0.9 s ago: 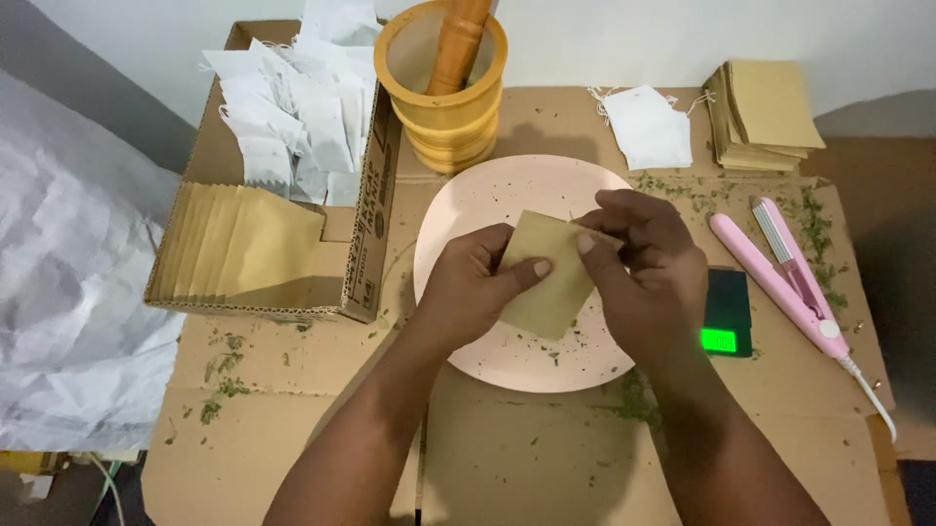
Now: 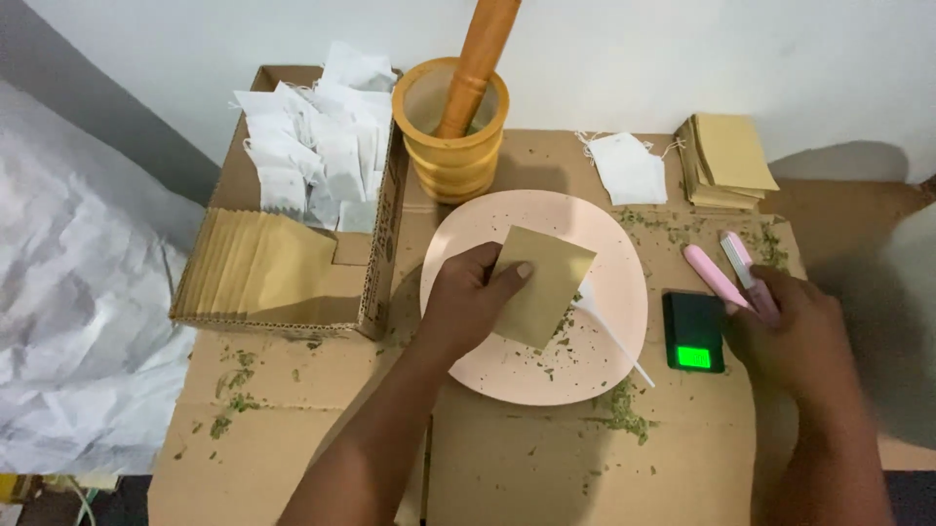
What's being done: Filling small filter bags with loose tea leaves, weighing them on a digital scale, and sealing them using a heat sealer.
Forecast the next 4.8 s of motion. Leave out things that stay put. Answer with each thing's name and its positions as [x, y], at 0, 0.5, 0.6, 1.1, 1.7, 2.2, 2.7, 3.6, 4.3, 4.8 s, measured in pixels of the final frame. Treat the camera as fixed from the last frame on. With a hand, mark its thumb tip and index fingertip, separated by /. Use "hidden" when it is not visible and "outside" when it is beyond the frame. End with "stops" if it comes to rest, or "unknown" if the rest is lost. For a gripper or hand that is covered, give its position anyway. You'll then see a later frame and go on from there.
brown paper pouch: [540, 286] [555, 306] [565, 314] [578, 341] [578, 346] [575, 347] [576, 348] [529, 403] stops
pink heat sealer: [741, 292] [783, 280] [744, 287] [640, 340] [634, 338] [631, 338] [632, 339] [577, 379] [570, 381] [570, 381]
left hand: [526, 265]/[504, 289] [542, 286]/[523, 305] [550, 296]/[526, 313] [576, 319]/[581, 318] [582, 330]/[593, 316] [582, 330]/[575, 338] [581, 332]/[581, 335] [492, 245]/[493, 260] [501, 254]/[499, 274] [504, 256]/[501, 277]
right hand: [735, 315]/[752, 272] [771, 306]/[796, 260] [739, 328]/[770, 260] [644, 376]/[647, 316] [636, 375]/[643, 320] [635, 371]/[640, 321] [636, 371]/[640, 322] [576, 394]/[569, 382] [571, 393]/[564, 378] [568, 394]/[562, 380]

